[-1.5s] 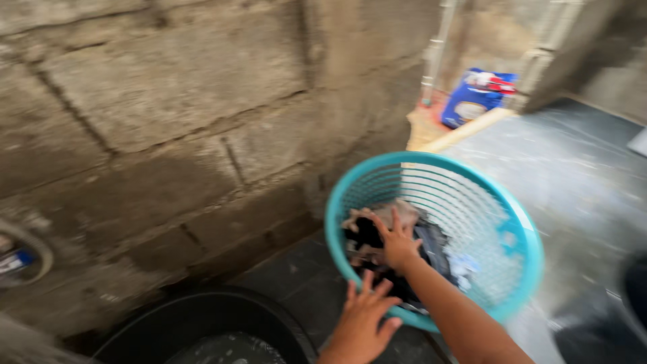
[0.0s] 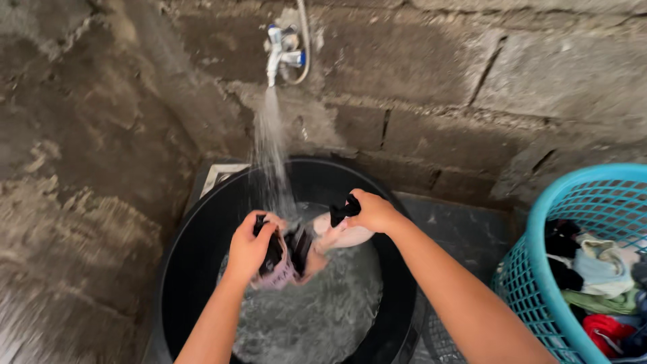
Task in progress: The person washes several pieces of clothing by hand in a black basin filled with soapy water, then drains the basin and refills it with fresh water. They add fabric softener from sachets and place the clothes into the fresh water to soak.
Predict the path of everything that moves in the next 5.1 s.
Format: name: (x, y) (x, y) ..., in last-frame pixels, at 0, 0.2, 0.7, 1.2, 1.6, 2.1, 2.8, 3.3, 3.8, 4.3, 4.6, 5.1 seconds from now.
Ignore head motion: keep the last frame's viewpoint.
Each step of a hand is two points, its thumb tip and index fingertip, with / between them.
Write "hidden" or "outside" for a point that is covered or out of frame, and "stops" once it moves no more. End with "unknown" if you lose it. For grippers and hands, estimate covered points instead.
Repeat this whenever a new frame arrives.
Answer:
pale pink bra: (344, 233) (348, 251) (279, 259) stops
pink underwear with lilac waistband: (291, 267) (268, 277) (265, 289) (265, 289) (297, 290) (334, 328) (341, 291) (360, 271) (325, 275) (325, 275) (325, 275) hidden
black underwear: (270, 248) (264, 247) (256, 224) (254, 243) (276, 276) (282, 315) hidden hidden (310, 246) stops
small black sock: (345, 209) (334, 225) (317, 203) (312, 265) stops
white and blue patterned cloth: (605, 267) (605, 267) (605, 267) (605, 267) (605, 267) (605, 267) (605, 267) (638, 228) (453, 112) (320, 187) (303, 226) (290, 246)
left hand: (273, 224)/(274, 220) (271, 233)/(263, 218) (240, 235)/(240, 202) (242, 232)/(237, 202) (288, 317)/(292, 291) (278, 336)/(274, 314) (321, 288)/(317, 266) (365, 270)/(363, 243) (417, 207)/(407, 181) (222, 138)/(224, 131) (266, 207)/(255, 176) (345, 241)/(338, 218)
right hand: (345, 226)/(349, 204) (345, 235)/(343, 217) (335, 205)/(341, 196) (350, 248)/(332, 227) (342, 250)/(334, 229) (356, 245)/(352, 229) (516, 177)/(518, 167) outside outside (392, 147)/(389, 145) (440, 178)/(437, 167) (527, 279)/(525, 239)

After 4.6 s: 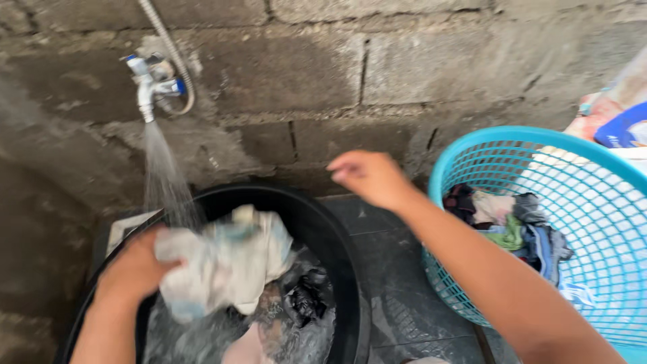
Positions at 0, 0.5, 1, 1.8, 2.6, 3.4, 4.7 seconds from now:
white and blue patterned cloth: (227, 261) (215, 288) (208, 298) (208, 298) (266, 336) (275, 312) (275, 312)
black sock with red mark: hidden (457, 204) (450, 162) (300, 217) (316, 319) stops
plain black sock: hidden hidden (447, 152) (203, 248) (182, 350) stops
light green cloth: (505, 237) (505, 237) (505, 237) (505, 237) (505, 237) (394, 164) (210, 309)
left hand: (179, 254)/(158, 223) (277, 261)/(266, 240) (298, 247)/(293, 225) (226, 256)/(207, 222) (270, 307)/(264, 283) (298, 241)/(291, 211) (196, 312)/(183, 288)
right hand: (347, 176)/(343, 165) (448, 240)/(438, 206) (455, 166)/(449, 148) (296, 226)/(299, 212) (409, 174)/(408, 165) (411, 159)/(408, 156) (205, 161)/(206, 125)

